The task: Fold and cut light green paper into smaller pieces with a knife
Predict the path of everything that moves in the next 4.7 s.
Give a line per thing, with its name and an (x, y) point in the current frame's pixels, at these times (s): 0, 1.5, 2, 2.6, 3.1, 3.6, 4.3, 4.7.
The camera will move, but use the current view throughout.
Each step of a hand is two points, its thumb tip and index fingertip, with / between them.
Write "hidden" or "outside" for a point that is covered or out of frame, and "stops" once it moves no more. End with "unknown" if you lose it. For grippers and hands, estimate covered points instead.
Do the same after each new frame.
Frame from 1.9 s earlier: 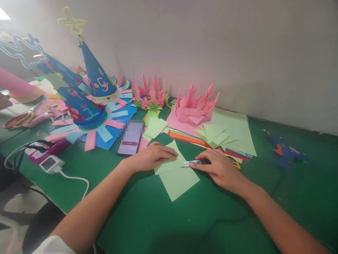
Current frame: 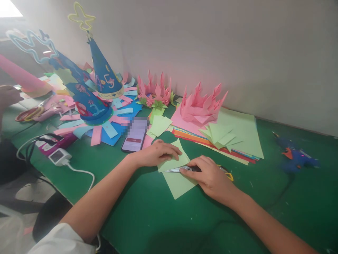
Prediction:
yellow utility knife: (195, 169) (217, 156) stops
light green paper sheet: (178, 183) (178, 183) (178, 183) (178, 183) (178, 183) (178, 183) (181, 173) (186, 163)
folded light green paper triangle: (175, 159) (177, 153) (179, 163) (180, 165) (207, 138) (210, 137) stops
small light green paper strip: hidden hidden (175, 151) (161, 126) stops
left hand: (172, 156)/(179, 161) (176, 173)/(186, 161) (177, 174)/(178, 164) (158, 133)/(160, 128) (157, 131)/(161, 131) (158, 134)/(162, 132) (178, 168)/(183, 144) (179, 161)/(177, 136)
right hand: (194, 171)/(179, 170) (197, 165)/(187, 155) (189, 175)/(182, 156) (192, 176)/(188, 173) (218, 156)/(214, 147) (220, 149)/(222, 137) (190, 180)/(181, 161) (204, 162)/(206, 144)

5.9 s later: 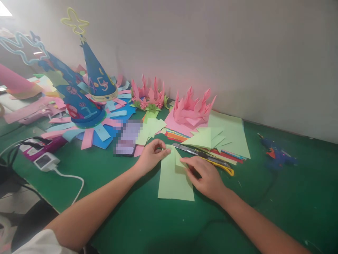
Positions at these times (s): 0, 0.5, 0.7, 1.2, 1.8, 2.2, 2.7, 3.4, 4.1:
light green paper sheet: (176, 176) (170, 180) (175, 180) (174, 181) (179, 176) (179, 177) (180, 180) (181, 180) (182, 182)
left hand: (172, 150)/(164, 150) (176, 154)/(170, 158) (178, 157)/(170, 159) (177, 157)/(170, 153) (179, 167)/(174, 161) (180, 167)/(175, 161) (179, 170)/(176, 160) (179, 170)/(173, 166) (177, 173)/(184, 165)
right hand: (189, 167)/(181, 161) (183, 182)/(176, 173) (185, 161)/(183, 163) (175, 163)/(184, 168) (180, 160)/(185, 163) (180, 160)/(183, 161) (181, 159)/(180, 161) (180, 159)/(182, 162) (184, 154)/(186, 160)

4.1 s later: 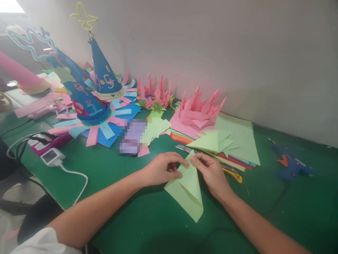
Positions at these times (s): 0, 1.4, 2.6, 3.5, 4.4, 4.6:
light green paper sheet: (187, 186) (187, 187) (185, 184) (174, 168) (169, 168) (169, 168)
left hand: (182, 177)/(189, 169) (182, 178)/(191, 169) (178, 173)/(188, 158) (170, 161)/(176, 147) (169, 178)/(172, 151) (169, 178)/(172, 151)
right hand: (190, 157)/(191, 163) (192, 156)/(191, 157) (188, 158)/(191, 149) (180, 169)/(176, 158) (178, 173)/(169, 164) (178, 173)/(169, 164)

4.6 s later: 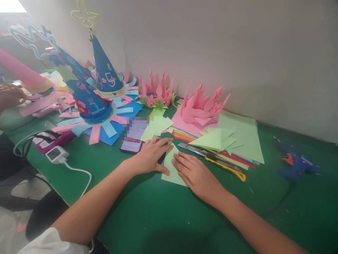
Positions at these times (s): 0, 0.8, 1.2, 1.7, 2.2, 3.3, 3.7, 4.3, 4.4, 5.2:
light green paper sheet: (171, 166) (171, 168) (171, 168) (174, 167) (177, 168) (193, 157) (176, 165) (172, 165) (172, 164) (175, 161)
left hand: (171, 176)/(174, 149) (171, 154)/(172, 149) (171, 155)/(176, 147) (171, 157)/(177, 150) (175, 160)/(173, 144) (176, 150)/(174, 152) (171, 148)/(172, 153) (170, 154)/(174, 157) (171, 156)/(175, 158) (175, 163)/(171, 165)
right hand: (180, 171)/(171, 162) (181, 170)/(172, 162) (180, 171)/(174, 163) (181, 172)/(186, 175) (187, 170)/(193, 180) (196, 161)/(201, 146) (191, 169)/(181, 171) (187, 170)/(179, 165) (188, 167)/(182, 165) (186, 161)/(184, 163)

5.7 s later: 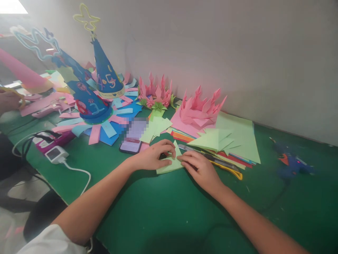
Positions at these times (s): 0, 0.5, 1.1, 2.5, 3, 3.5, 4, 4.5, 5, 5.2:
left hand: (170, 162)/(175, 159) (171, 161)/(177, 163) (169, 160)/(179, 162) (169, 162)/(178, 162) (169, 160)/(178, 162) (167, 155)/(180, 157) (168, 156)/(180, 157) (164, 161)/(180, 159) stops
right hand: (183, 161)/(177, 160) (183, 162)/(176, 161) (192, 166)/(178, 164) (176, 181)/(165, 173) (169, 189)/(160, 175) (169, 185)/(163, 169) (169, 184)/(163, 168) (169, 185)/(162, 168) (167, 188)/(160, 174) (167, 188)/(160, 176)

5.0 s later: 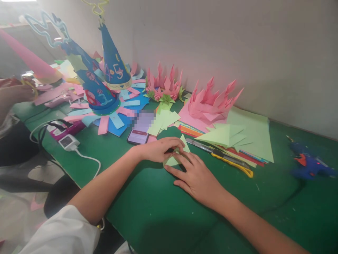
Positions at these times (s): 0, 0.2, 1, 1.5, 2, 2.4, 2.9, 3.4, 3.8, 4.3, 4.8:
yellow utility knife: (221, 157) (221, 157) (221, 157) (221, 157) (216, 153) (218, 159) (215, 162) (215, 163) (213, 165) (211, 167) (206, 168)
light green paper sheet: (176, 155) (176, 155) (177, 155) (182, 155) (183, 154) (183, 155) (180, 156) stops
left hand: (173, 153)/(184, 154) (171, 153)/(180, 158) (169, 157)/(182, 158) (171, 160)/(187, 159) (176, 169)/(185, 155) (181, 157)/(187, 155) (179, 151)/(188, 155) stops
right hand: (174, 180)/(166, 166) (174, 180)/(166, 168) (181, 174)/(175, 166) (203, 165)/(199, 165) (216, 156)/(209, 150) (214, 160)/(203, 154) (215, 164)/(196, 161) (217, 166)/(199, 164) (213, 168)/(196, 165) (211, 169)/(193, 166) (207, 171)/(191, 167)

